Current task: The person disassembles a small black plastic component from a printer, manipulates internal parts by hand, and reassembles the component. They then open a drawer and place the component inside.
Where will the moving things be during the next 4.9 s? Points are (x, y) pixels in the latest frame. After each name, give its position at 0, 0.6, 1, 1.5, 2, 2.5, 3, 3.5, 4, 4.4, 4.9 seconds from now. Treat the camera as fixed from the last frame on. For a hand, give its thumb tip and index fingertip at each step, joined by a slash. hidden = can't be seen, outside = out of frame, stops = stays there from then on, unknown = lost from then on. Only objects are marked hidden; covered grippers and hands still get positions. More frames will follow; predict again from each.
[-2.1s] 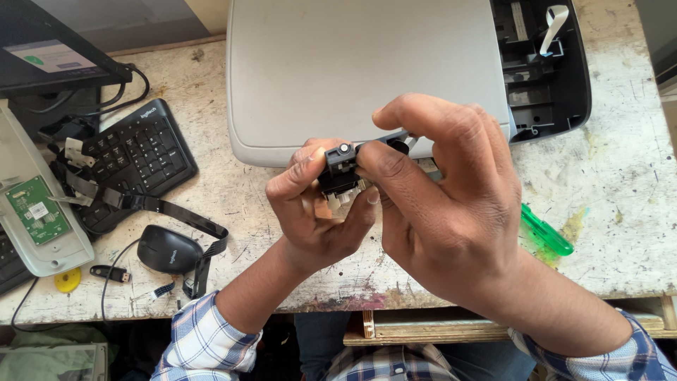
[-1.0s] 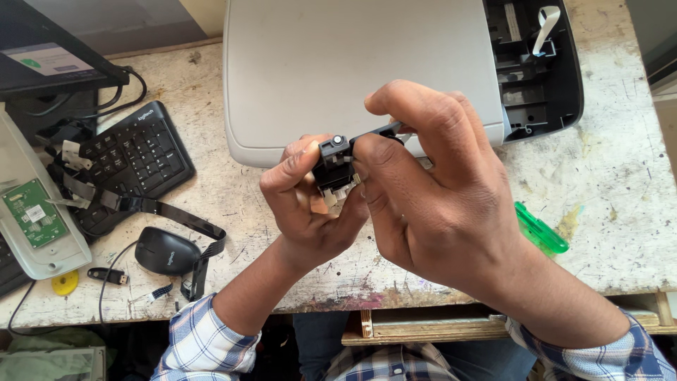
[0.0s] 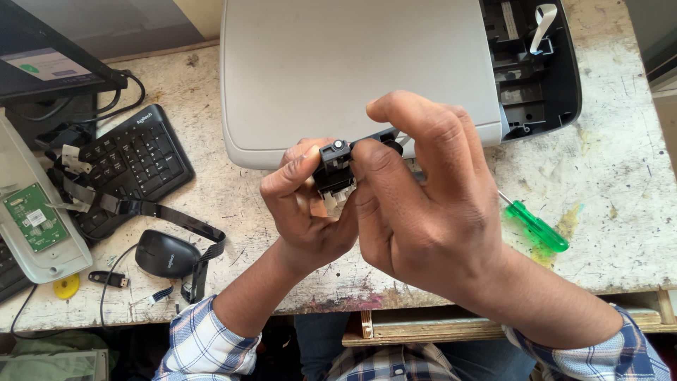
left hand: (370, 181)/(313, 159) (366, 183)/(310, 160) (370, 186)/(307, 163) (367, 184)/(307, 160) (357, 175)/(300, 158) stops
right hand: (367, 164)/(366, 150) (365, 168)/(364, 151) (365, 171)/(361, 156) (366, 168)/(361, 153) (353, 159)/(361, 157) stops

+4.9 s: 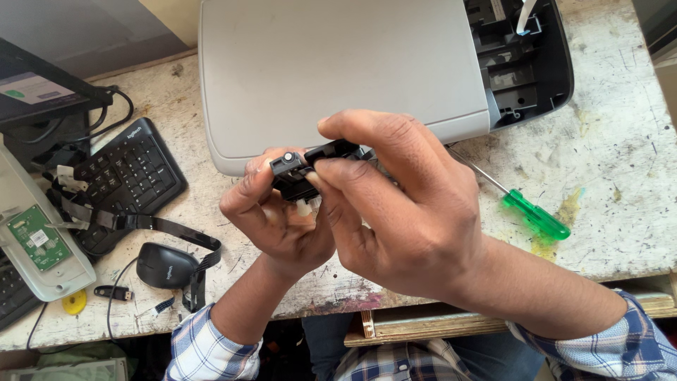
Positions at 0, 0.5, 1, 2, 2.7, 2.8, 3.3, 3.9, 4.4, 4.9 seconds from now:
black plastic printer carriage assembly: (294, 179) (296, 175) (298, 176) (289, 175) (289, 174) (288, 174) (281, 174) (277, 172) (287, 172) (297, 175)
left hand: (339, 184)/(271, 173) (337, 182)/(271, 171) (341, 183)/(275, 172) (333, 187)/(261, 171) (330, 187)/(258, 167) (331, 189)/(257, 166) (324, 187)/(250, 165) (324, 184)/(250, 164) (323, 187)/(249, 167) (334, 187)/(264, 168)
right hand: (318, 170)/(328, 160) (325, 170)/(328, 151) (329, 167)/(328, 146) (319, 170)/(320, 152) (315, 167)/(323, 159) (310, 166)/(322, 158) (315, 170)/(298, 162) (318, 178)/(295, 156) (328, 160)/(356, 172) (319, 167)/(364, 162)

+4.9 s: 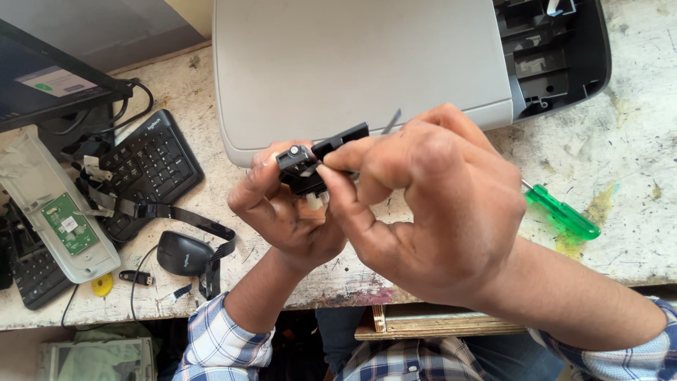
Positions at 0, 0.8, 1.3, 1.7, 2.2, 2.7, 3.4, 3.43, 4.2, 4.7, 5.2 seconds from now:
left hand: (346, 185)/(273, 165) (347, 181)/(279, 168) (346, 185)/(267, 164) (350, 182)/(272, 165) (351, 182)/(280, 167) (350, 178)/(281, 170) (359, 184)/(286, 172) (359, 184)/(286, 172) (366, 180)/(289, 171) (357, 187)/(290, 164) (357, 195)/(291, 163)
right hand: (325, 166)/(370, 163) (326, 164)/(389, 158) (326, 169)/(369, 165) (326, 174)/(356, 176) (327, 165)/(360, 171) (330, 162)/(365, 174) (346, 166)/(369, 201) (344, 166)/(368, 201) (356, 165)/(371, 200) (330, 171)/(341, 173) (330, 170)/(345, 164)

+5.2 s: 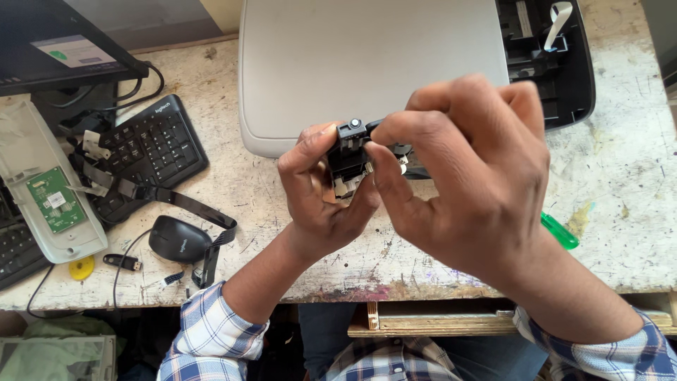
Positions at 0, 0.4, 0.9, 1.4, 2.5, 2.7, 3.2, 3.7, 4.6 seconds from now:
black plastic printer carriage assembly: (349, 158) (357, 158) (370, 161) (374, 163) (371, 153) (369, 151) stops
left hand: (379, 178)/(329, 138) (384, 177)/(340, 126) (391, 173)/(362, 116) (392, 179)/(366, 116) (386, 166)/(356, 102) (384, 164)/(351, 99) (384, 165)/(352, 102) (384, 167)/(355, 104) (381, 167)/(348, 100)
right hand: (372, 144)/(391, 136) (381, 147)/(399, 137) (397, 137)/(408, 124) (403, 144)/(403, 123) (390, 122)/(389, 115) (384, 121)/(384, 114) (380, 127)/(386, 116) (389, 126)/(394, 120) (385, 126)/(387, 112)

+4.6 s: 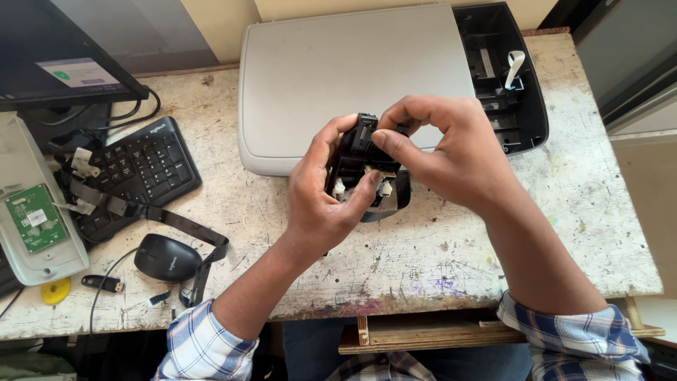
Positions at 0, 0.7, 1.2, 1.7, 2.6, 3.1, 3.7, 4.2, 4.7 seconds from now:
black plastic printer carriage assembly: (364, 161) (365, 163) (367, 164) (386, 185) (412, 199) (419, 195) stops
left hand: (378, 174)/(351, 118) (379, 174)/(352, 118) (381, 173)/(351, 117) (395, 191)/(382, 135) (410, 217)/(429, 183) (408, 217)/(426, 191) (411, 218)/(429, 195) (410, 213)/(424, 185) (412, 210)/(425, 184)
right hand: (380, 140)/(382, 130) (382, 142)/(382, 134) (381, 143)/(389, 124) (429, 147)/(432, 133) (444, 192)/(448, 173) (448, 196)/(448, 172) (449, 189)/(442, 179) (447, 188)/(440, 178) (445, 188)/(436, 173)

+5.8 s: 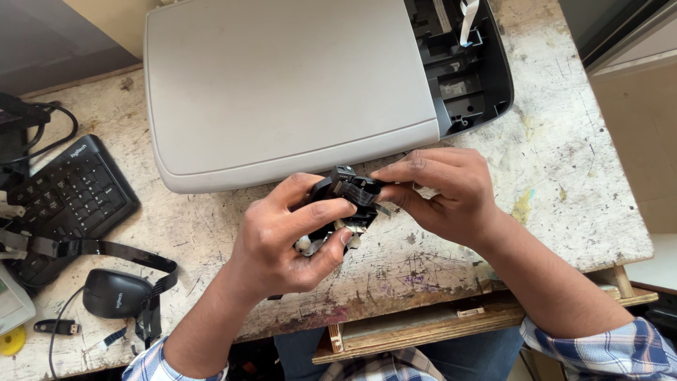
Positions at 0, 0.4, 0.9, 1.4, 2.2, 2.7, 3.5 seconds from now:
black plastic printer carriage assembly: (343, 208) (341, 213) (334, 214) (335, 222) (327, 214) (334, 213) (348, 214)
left hand: (342, 233)/(349, 205) (341, 231)/(326, 194) (341, 222)/(327, 173) (342, 229)/(335, 179) (334, 224)/(324, 173) (330, 235)/(334, 172) (352, 231)/(362, 172)
right hand: (375, 194)/(378, 174) (377, 200)/(379, 181) (374, 193)/(372, 182) (376, 204)/(390, 192) (395, 225)/(393, 221) (378, 222)/(369, 210) (371, 201)/(361, 200)

